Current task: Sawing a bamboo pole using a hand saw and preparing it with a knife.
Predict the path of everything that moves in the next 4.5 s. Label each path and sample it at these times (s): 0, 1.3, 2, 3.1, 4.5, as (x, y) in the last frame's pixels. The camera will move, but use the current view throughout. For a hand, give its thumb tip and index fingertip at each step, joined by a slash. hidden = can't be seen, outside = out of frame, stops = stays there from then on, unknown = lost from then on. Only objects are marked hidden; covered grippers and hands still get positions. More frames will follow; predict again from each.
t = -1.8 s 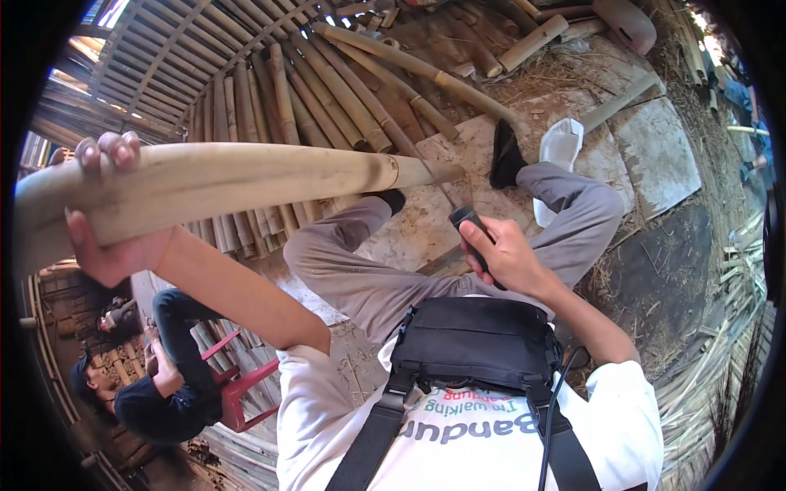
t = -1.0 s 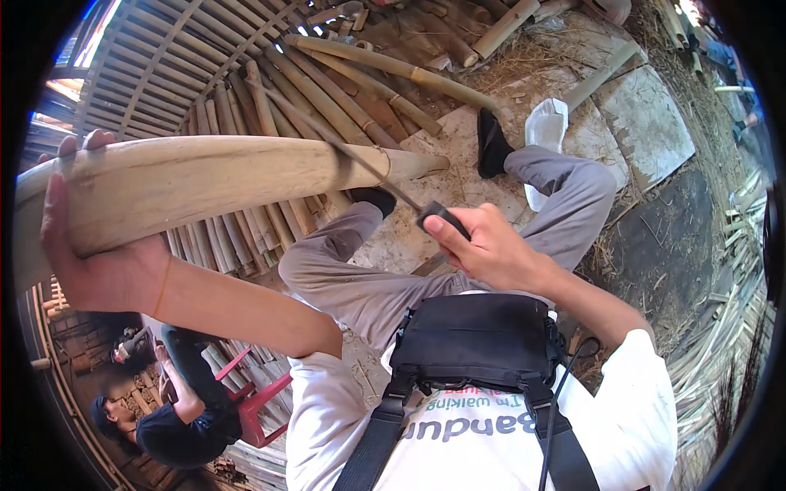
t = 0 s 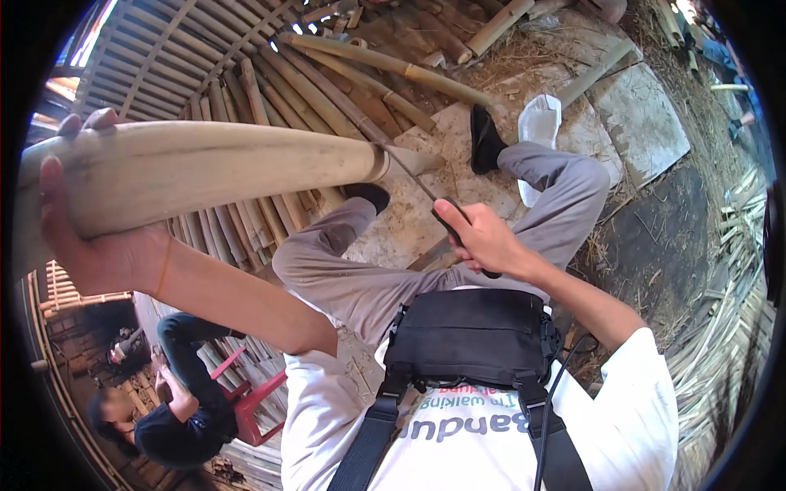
thick pale bamboo pole: (227, 162) (236, 179) (233, 230) (238, 244) (233, 226)
long knife with black handle: (418, 182) (405, 191) (388, 217) (321, 206) (407, 189)
left hand: (57, 206)/(55, 154) (52, 220)/(48, 178) (77, 302)/(63, 274) (105, 344)/(82, 308) (113, 339)/(70, 265)
right hand: (439, 202)/(462, 246) (424, 210)/(451, 252) (403, 232)/(435, 258) (386, 238)/(417, 252) (426, 208)/(452, 236)

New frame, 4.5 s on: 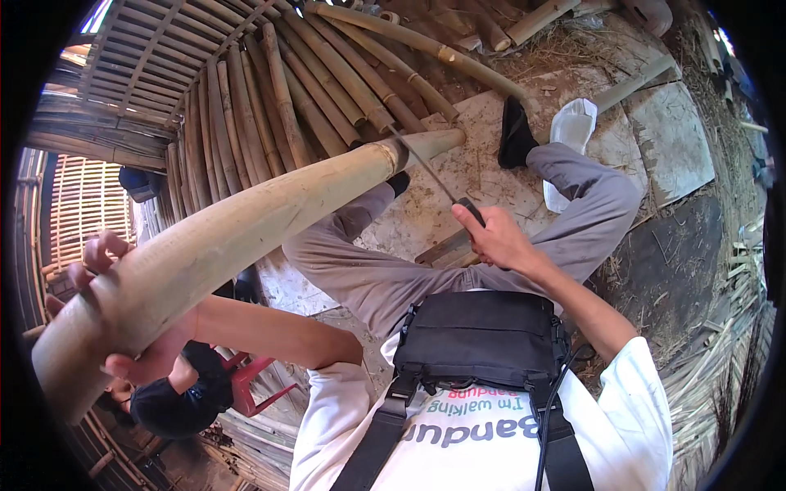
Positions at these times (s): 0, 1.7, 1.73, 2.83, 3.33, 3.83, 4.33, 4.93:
thick pale bamboo pole: (246, 225) (228, 199) (226, 198) (244, 217) (230, 195) (235, 193) (236, 205) (236, 201)
long knife with black handle: (440, 184) (330, 176) (341, 172) (448, 182) (426, 171) (468, 190) (414, 171) (462, 188)
left hand: (115, 363)/(63, 278) (128, 187)/(102, 224) (128, 188)/(104, 223) (154, 239)/(120, 230) (152, 226)/(103, 198) (132, 232)/(127, 191) (120, 244)/(123, 199) (115, 250)/(114, 210)
right hand: (457, 209)/(480, 240) (411, 233)/(433, 249) (418, 235)/(436, 247) (465, 205)/(490, 236) (438, 194)/(461, 232) (476, 206)/(490, 243) (431, 196)/(457, 238) (475, 216)/(490, 252)

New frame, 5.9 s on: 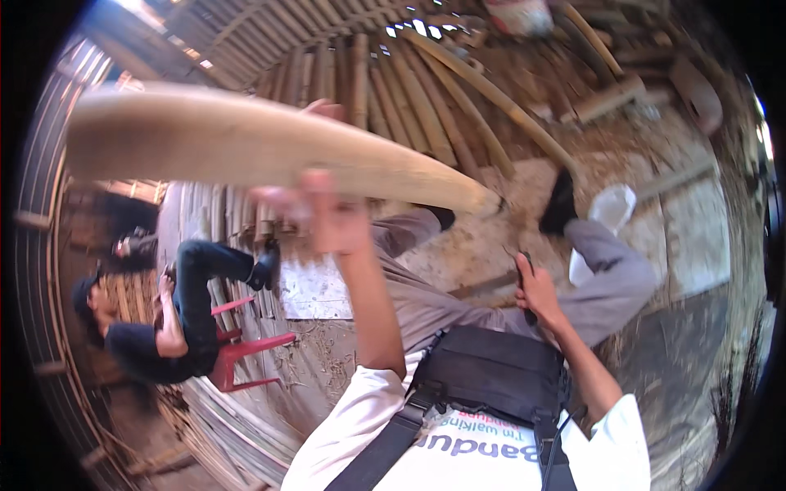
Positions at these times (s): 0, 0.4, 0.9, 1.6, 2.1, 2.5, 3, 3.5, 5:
thick pale bamboo pole: (289, 147) (335, 73) (397, 0) (379, 38) (351, 75) (517, 33) (552, 58) (543, 73) (391, 9)
long knife with black handle: (518, 264) (533, 155) (484, 40) (481, 102) (481, 95) (567, 85) (606, 52) (603, 59) (531, 25)
left hand: (319, 168)/(246, 142) (442, 90)/(358, 85) (503, 85)/(451, 58) (382, 84)/(378, 64) (306, 134)/(340, 71) (300, 121)/(379, 33) unknown
right hand: (517, 256)/(518, 288) (561, 218)/(550, 256) (537, 179)/(496, 239) (515, 194)/(499, 238) (429, 199)/(478, 182) (501, 101)/(551, 92) (556, 65)/(580, 67) (554, 74)/(577, 74) (475, 127)/(506, 80)

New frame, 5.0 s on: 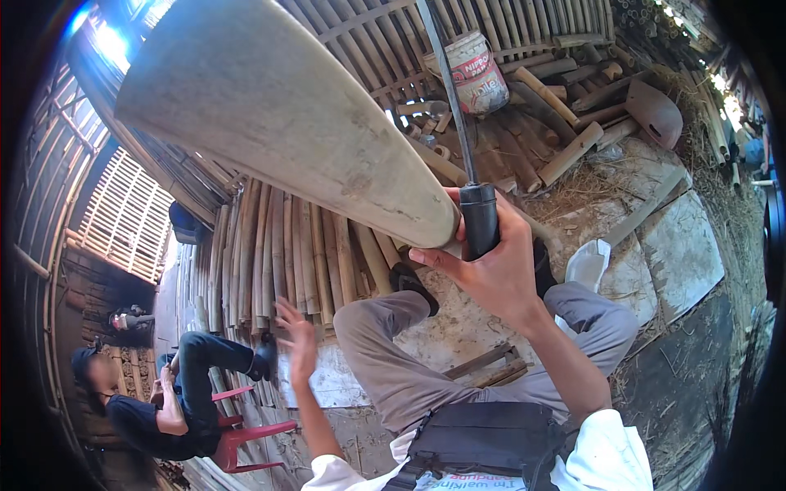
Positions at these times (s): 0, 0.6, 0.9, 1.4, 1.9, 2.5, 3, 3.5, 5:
thick pale bamboo pole: (344, 153) (338, 156) (335, 159) (356, 156) (460, 150) (472, 162) (476, 153) (490, 126) (505, 117)
long knife with black handle: (464, 141) (459, 144) (462, 146) (461, 147) (511, 202) (516, 201) (516, 198) (525, 192) (535, 184)
left hand: (302, 333)/(292, 307) (384, 400)/(393, 407) (365, 388)/(402, 392) (288, 357)/(309, 314) (184, 357)/(220, 250) (218, 372)/(211, 274) (207, 367)/(229, 277) (206, 376)/(214, 276) (212, 422)/(230, 281)
right hand: (421, 252)/(448, 200) (417, 253)/(442, 200) (422, 257)/(444, 204) (419, 261)/(446, 208) (455, 235)/(483, 225) (464, 226)/(493, 219) (468, 223)/(498, 216) (479, 213)/(506, 210) (488, 209)/(515, 199)

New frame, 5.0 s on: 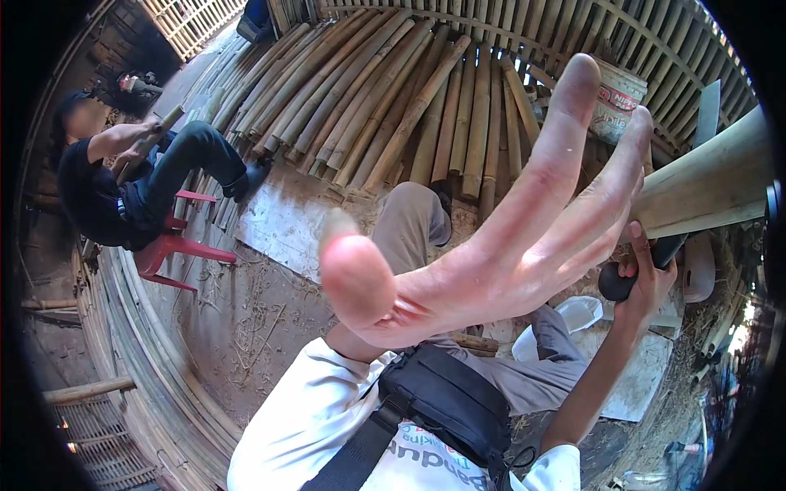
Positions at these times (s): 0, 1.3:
thick pale bamboo pole: (694, 190) (673, 214)
long knife with black handle: (672, 243) (682, 257)
left hand: (277, 252)/(567, 77) (477, 243)/(672, 273)

